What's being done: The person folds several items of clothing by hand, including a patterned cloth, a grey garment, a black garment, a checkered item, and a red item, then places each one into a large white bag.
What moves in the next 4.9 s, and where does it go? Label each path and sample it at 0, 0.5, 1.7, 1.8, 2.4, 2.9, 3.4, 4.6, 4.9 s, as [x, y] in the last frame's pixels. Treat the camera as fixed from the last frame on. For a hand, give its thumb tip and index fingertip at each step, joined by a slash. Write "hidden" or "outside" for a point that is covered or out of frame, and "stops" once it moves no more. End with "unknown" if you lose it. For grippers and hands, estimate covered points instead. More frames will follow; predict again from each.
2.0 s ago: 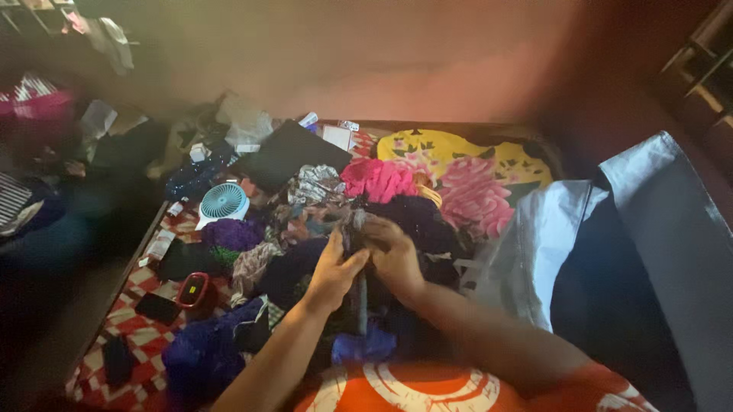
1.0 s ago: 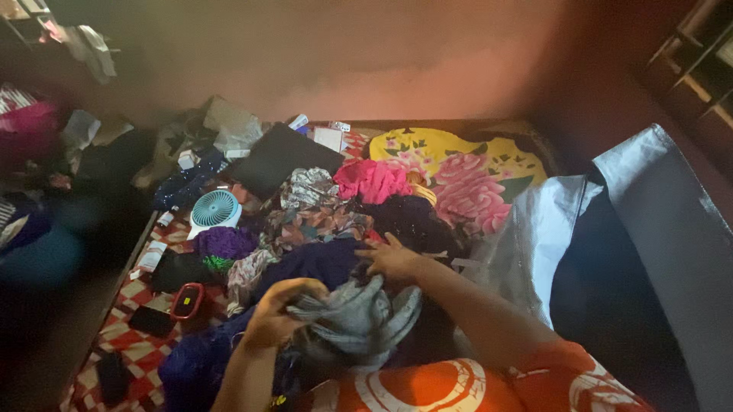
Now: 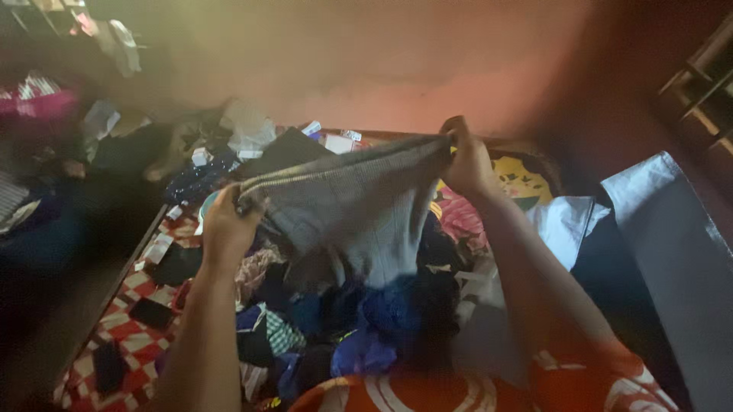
grey plaid shorts: [349, 212] [359, 238] [365, 286] [365, 287] [350, 281] [344, 277] [369, 291] [362, 246] [372, 242]
left hand: [264, 200]/[247, 186] [275, 204]/[261, 186] [327, 331]/[327, 312] [325, 333]/[324, 309] [359, 355]/[366, 337] [364, 362]/[367, 352] [369, 365]/[376, 357] [349, 231]/[347, 213] [351, 187]/[339, 155]
right hand: [437, 149]/[443, 137] [425, 168]/[431, 149] [460, 313]/[450, 300] [460, 313]/[448, 298] [416, 250]/[401, 233] [361, 290]/[351, 289] [438, 259]/[426, 264] [403, 260]/[381, 221] [395, 226]/[387, 201]

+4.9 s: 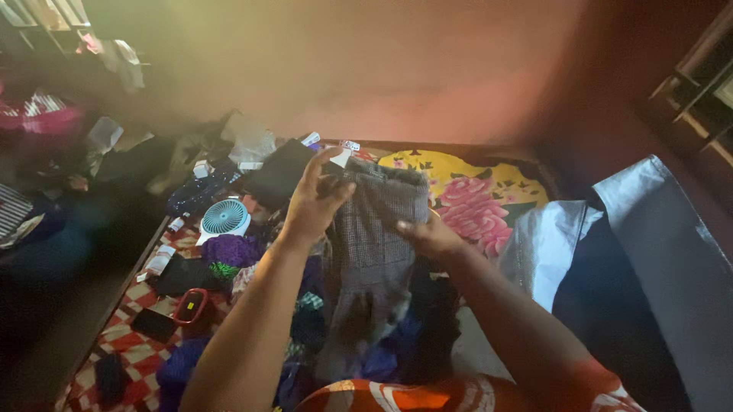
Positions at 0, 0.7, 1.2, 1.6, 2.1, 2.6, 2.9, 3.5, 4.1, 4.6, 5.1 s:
grey plaid shorts: [372, 246] [346, 247] [321, 246] [339, 221] [361, 223] [306, 235] [352, 240] [379, 265] [382, 276] [375, 280] [369, 286]
left hand: [351, 192]/[339, 161] [384, 266]/[383, 244] [303, 241]/[329, 229] [318, 227]/[345, 206] [310, 251]/[332, 242] [296, 250]/[305, 233] [333, 259]/[343, 244] [327, 248]/[351, 241] [326, 260]/[358, 253] [321, 272]/[353, 263] [315, 270]/[367, 267]
right hand: [395, 230]/[387, 206] [345, 248]/[344, 237] [353, 328]/[374, 244] [358, 299]/[397, 250] [417, 228]/[392, 212] [399, 263]/[389, 259] [415, 251]/[385, 255] [436, 266]/[391, 255] [429, 259]/[390, 254] [426, 254]/[386, 258] [419, 261]/[380, 261]

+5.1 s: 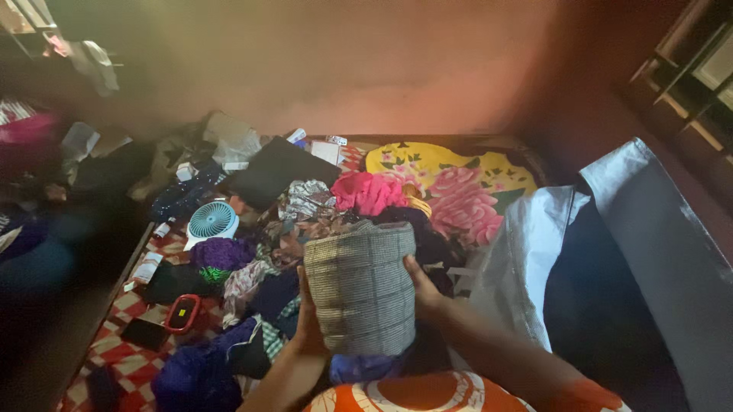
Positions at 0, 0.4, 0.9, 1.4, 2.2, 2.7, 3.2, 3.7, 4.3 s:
grey plaid shorts: [362, 286] [372, 296] [420, 274] [464, 285] [599, 298] [579, 316] hidden hidden hidden
black shorts: [249, 358] [249, 358] [249, 358] [249, 358] [249, 358] [249, 358] [249, 358] [249, 358] [265, 332]
large white bag: [596, 280] [596, 280] [596, 280] [596, 280] [627, 293] [600, 297] [589, 273] stops
left hand: [305, 273]/[359, 266] [334, 280]/[370, 278] [411, 266]/[399, 221] [469, 285]/[458, 226] [549, 284]/[537, 275] [514, 334]/[526, 332] [514, 328]/[519, 289] [407, 320]/[396, 303] [242, 324]/[244, 321]
right hand: [411, 257]/[372, 260] [428, 279]/[373, 280] [451, 261]/[405, 256] [495, 279]/[448, 269] [658, 317]/[590, 297] [613, 327]/[577, 327] [578, 291]/[572, 285] [491, 288]/[482, 278] [356, 283]/[354, 276]

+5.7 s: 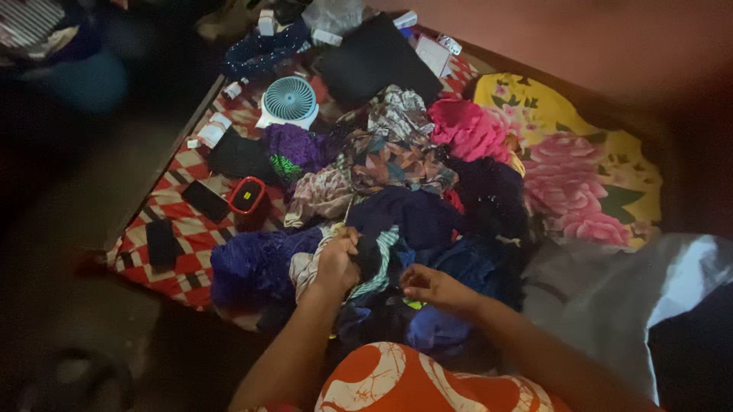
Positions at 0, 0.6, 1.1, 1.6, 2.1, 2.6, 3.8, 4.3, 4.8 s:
black shorts: [364, 257] [458, 285] [506, 239] [546, 215] [590, 224] [576, 319] [563, 295] [598, 345] [578, 341]
left hand: [352, 247]/[352, 240] [495, 266]/[507, 262] [516, 185]/[519, 148] [462, 112]/[474, 81] [445, 96]/[449, 72] [486, 244]/[475, 184] [539, 233]/[539, 224] [612, 308]/[621, 280] [572, 302]/[583, 267]
right hand: [407, 292]/[402, 284] [455, 282]/[444, 258] [533, 235]/[534, 217] outside outside outside/[732, 233] [621, 253]/[600, 237] [593, 282]/[578, 261] [580, 320]/[592, 280]

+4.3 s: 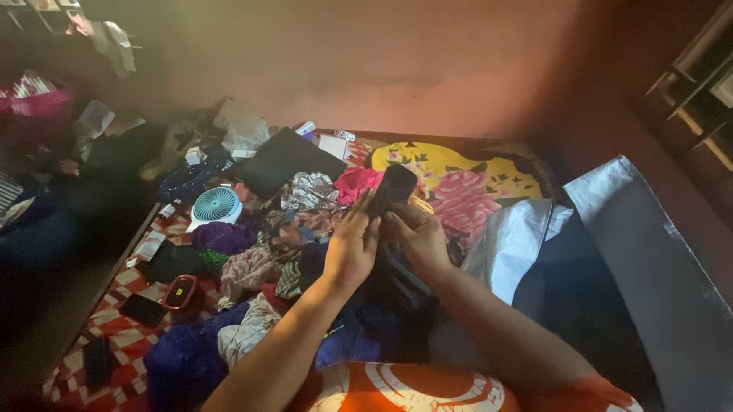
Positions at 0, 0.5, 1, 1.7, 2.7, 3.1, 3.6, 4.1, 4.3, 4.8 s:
black shorts: [387, 252] [374, 253] [366, 262] [372, 266] [370, 282] [368, 278] [365, 273] [361, 203] [358, 138] [366, 169]
left hand: [376, 218]/[373, 198] [370, 231]/[365, 203] [348, 228]/[348, 215] [347, 246]/[346, 226] [348, 253]/[349, 233] [342, 246]/[341, 230] [329, 240]/[328, 223] [315, 165]/[299, 149] [315, 91]/[294, 69] [323, 129]/[311, 116]
right hand: [389, 217]/[385, 209] [381, 242]/[378, 212] [391, 242]/[391, 200] [404, 248]/[406, 235] [416, 266]/[409, 260] [403, 266]/[398, 255] [402, 262]/[399, 242] [407, 144]/[403, 134] [414, 89]/[413, 75] [410, 118]/[413, 85]

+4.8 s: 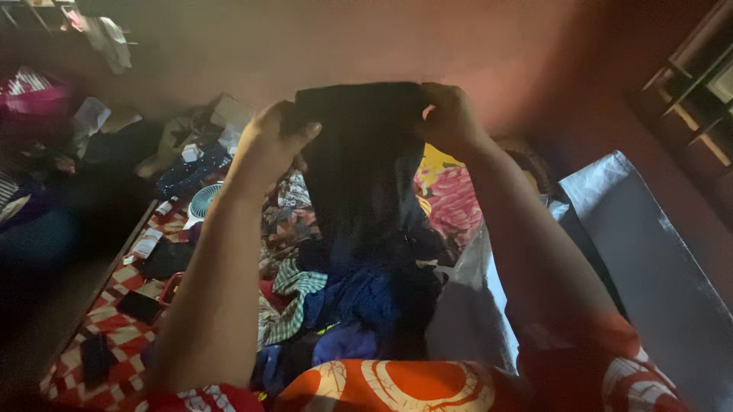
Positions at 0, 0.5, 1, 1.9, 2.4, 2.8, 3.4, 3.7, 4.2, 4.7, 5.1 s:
black shorts: [362, 166] [348, 170] [355, 178] [362, 205] [362, 222] [361, 206] [373, 216] [382, 209] [373, 265] [366, 231] [356, 245]
left hand: [319, 126]/[307, 113] [306, 119]/[293, 100] [315, 153]/[305, 150] [302, 192]/[281, 185] [308, 196]/[276, 178] [315, 198]/[272, 172] [351, 263]/[346, 224] [339, 246]/[349, 245] [326, 228]/[327, 227] [323, 233]/[303, 208] [321, 224]/[319, 213]
right hand: [406, 114]/[409, 81] [389, 117]/[390, 97] [396, 142]/[395, 119] [380, 156]/[367, 130] [382, 171]/[371, 146] [385, 164]/[378, 132] [409, 157]/[387, 135] [434, 129]/[414, 119] [441, 207]/[398, 218] [417, 209]/[407, 198] [415, 204]/[412, 190]

